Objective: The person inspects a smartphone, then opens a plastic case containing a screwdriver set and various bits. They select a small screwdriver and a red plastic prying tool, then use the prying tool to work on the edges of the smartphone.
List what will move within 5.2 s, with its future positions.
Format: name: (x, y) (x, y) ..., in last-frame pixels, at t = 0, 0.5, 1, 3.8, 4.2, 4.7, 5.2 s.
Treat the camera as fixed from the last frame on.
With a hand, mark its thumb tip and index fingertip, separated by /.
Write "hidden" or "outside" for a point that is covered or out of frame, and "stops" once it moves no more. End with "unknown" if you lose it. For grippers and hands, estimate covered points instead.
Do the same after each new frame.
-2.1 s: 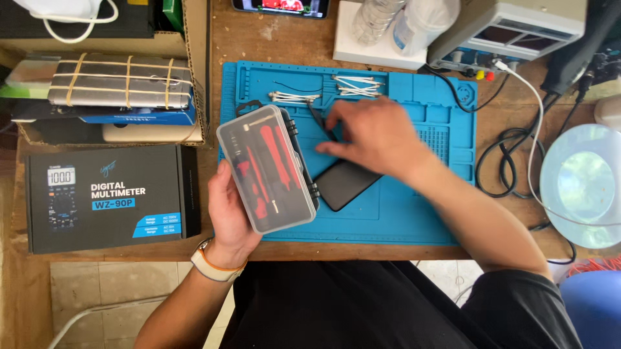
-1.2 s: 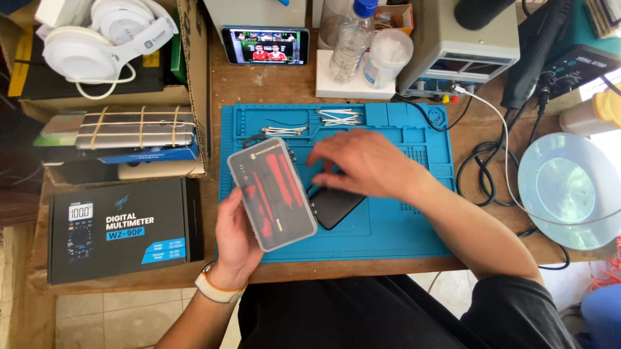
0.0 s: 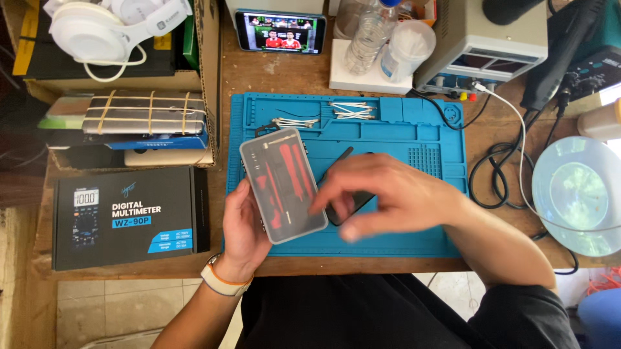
red and black screwdriver handle: (267, 199) (270, 195) (272, 194) (278, 190) (275, 193) stops
red plastic prying tool: (275, 189) (278, 185) (280, 185) (285, 183) (283, 185) stops
left hand: (244, 184)/(270, 172) (248, 185)/(275, 171) (249, 184)/(278, 169) (256, 183)/(282, 169) (253, 186)/(279, 172) (262, 187)/(281, 168) (241, 180)/(278, 179)
right hand: (344, 242)/(317, 221) outside/(534, 330) (537, 327)/(537, 331) unknown

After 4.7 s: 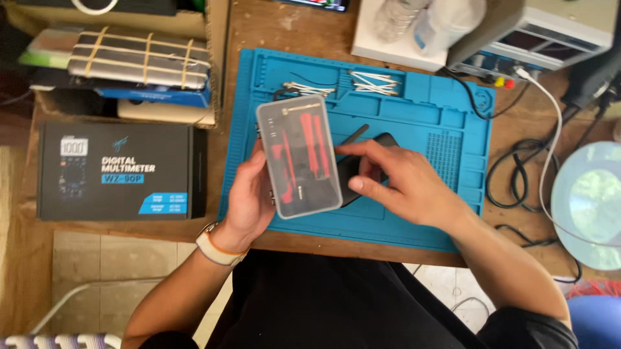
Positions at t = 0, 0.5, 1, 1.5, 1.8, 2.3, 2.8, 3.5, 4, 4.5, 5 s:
plastic tool case with clear lids: (300, 156) (291, 155) (289, 160) (288, 164) (290, 162) (290, 166) (294, 165) (292, 165) (294, 168) (293, 167) (283, 166)
red plastic prying tool: (289, 159) (284, 158) (283, 150) (294, 172) (295, 170) (295, 176) (298, 177) (294, 183) (298, 180) (294, 183) hidden
left hand: (263, 155)/(286, 136) (241, 144)/(282, 148) (210, 152)/(290, 126) (225, 152)/(289, 127) (233, 154)/(291, 132) (223, 154)/(294, 128) (233, 155)/(291, 132) (230, 155)/(283, 130) (236, 157)/(287, 129) (232, 158)/(280, 132) (233, 146)/(284, 127)
right hand: (353, 185)/(341, 156) (333, 219)/(323, 162) (292, 225)/(282, 178) (288, 240)/(261, 139) (287, 233)/(263, 141) (292, 230)/(265, 149) (292, 229)/(270, 151) (283, 227)/(268, 156) (287, 229)/(274, 152) (281, 223)/(275, 155) (270, 229)/(262, 156)

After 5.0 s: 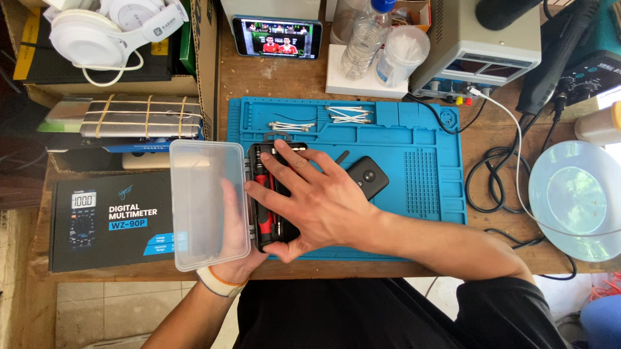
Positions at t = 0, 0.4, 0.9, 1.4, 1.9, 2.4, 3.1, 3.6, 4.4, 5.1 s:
red and black screwdriver handle: (263, 199) (263, 197) (267, 198) (266, 201) (283, 220) hidden hidden hidden (338, 129) (325, 161)
red plastic prying tool: hidden hidden hidden hidden (275, 213) (276, 195) (276, 197) (278, 198) (270, 197) (272, 199)
left hand: (225, 185)/(270, 163) (237, 186)/(271, 169) (243, 184)/(274, 168) (243, 184)/(274, 166) (241, 184)/(282, 168) (243, 182)/(286, 170) (243, 183)/(284, 169) (244, 182)/(285, 173) (228, 185)/(287, 170) (227, 195)/(259, 168)
right hand: (263, 256)/(250, 190) (264, 258)/(251, 185) (266, 250)/(244, 186) (276, 261)/(259, 184) (284, 214)/(268, 206) (406, 314)/(421, 319) (398, 317)/(418, 305) (453, 305)/(458, 313) (343, 152)/(375, 128) (344, 160)/(325, 150)

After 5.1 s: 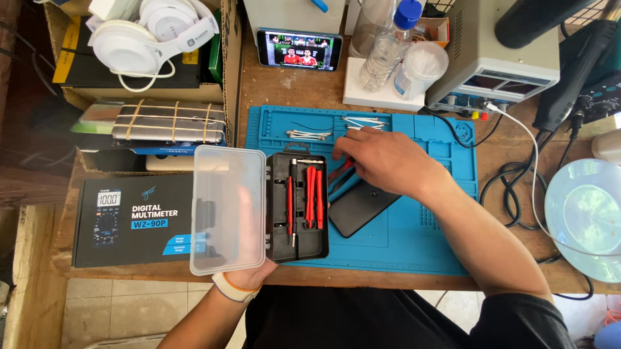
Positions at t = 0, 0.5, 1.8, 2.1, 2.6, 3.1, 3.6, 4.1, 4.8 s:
red and black screwdriver handle: (342, 170) (339, 173) hidden hidden (331, 158) stops
left hand: (246, 199)/(278, 174) (240, 196)/(279, 175) (225, 193)/(283, 173) (222, 196)/(291, 173) (220, 194)/(300, 168) (224, 198)/(283, 176) (233, 200)/(294, 179) (235, 197)/(292, 170) (239, 192)/(292, 170)
right hand: (360, 169)/(342, 159) (351, 170)/(345, 155) (320, 200)/(313, 168) (325, 197)/(320, 166) (340, 195)/(334, 166) (329, 204)/(317, 167) (320, 207)/(320, 170) (294, 236)/(291, 181) (293, 240)/(295, 174)

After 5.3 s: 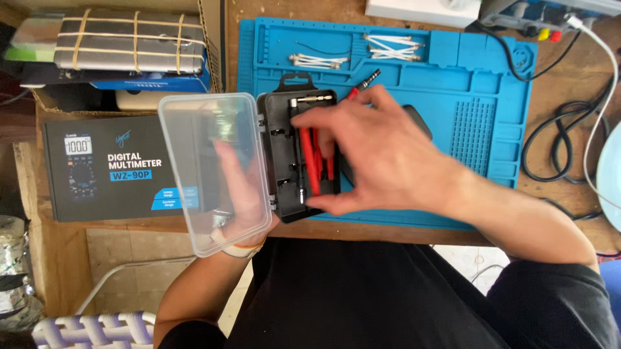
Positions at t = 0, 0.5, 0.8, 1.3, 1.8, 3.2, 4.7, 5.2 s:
plastic tool case with clear lids: (291, 157) (273, 141) (271, 141) (271, 145) (277, 153) (303, 133) (292, 163) (291, 161)
red plastic prying tool: (310, 163) (379, 63) (374, 114) (347, 109) stops
left hand: (218, 149)/(276, 124) (194, 141)/(279, 94) (194, 146)/(286, 96) (194, 148)/(285, 100) (212, 153)/(299, 119) (285, 169)/(253, 104) (248, 137)/(295, 125) (249, 138)/(293, 125)
right hand: (312, 207)/(303, 125) (398, 95)/(396, 22) (399, 110)/(392, 104) (394, 70)/(384, 63) (343, 162)/(354, 142) (314, 184)/(344, 141) (319, 177)/(331, 165) (321, 176)/(333, 164)

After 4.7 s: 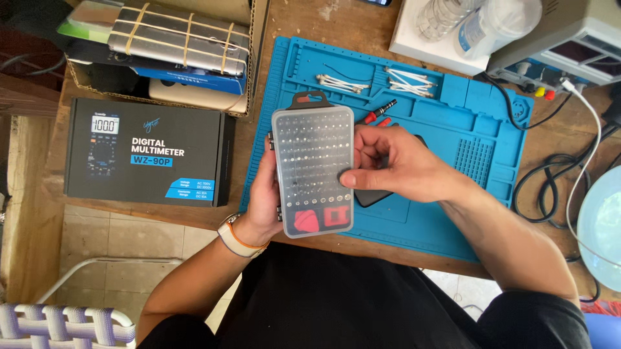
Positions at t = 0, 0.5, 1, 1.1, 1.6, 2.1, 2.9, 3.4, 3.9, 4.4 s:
plastic tool case with clear lids: (313, 171) (312, 169) (311, 155) (313, 156) (313, 160) (300, 155) (314, 165) (312, 167) (313, 169) (316, 171)
left hand: (275, 141)/(318, 137) (275, 143)/(316, 137) (266, 138)/(302, 124) (267, 137)/(304, 123) (271, 137)/(308, 132) (263, 142)/(306, 143) (249, 135)/(327, 124) (241, 133)/(326, 126) (242, 139)/(325, 121) (247, 137)/(323, 114)
right hand: (340, 186)/(352, 177) (341, 186)/(353, 176) (342, 167)/(342, 148) (343, 166)/(343, 154) (344, 178)/(352, 167) (348, 219)/(331, 174) (325, 244)/(297, 228) (360, 176)/(378, 172) (351, 192)/(356, 187) (332, 182)/(350, 185)

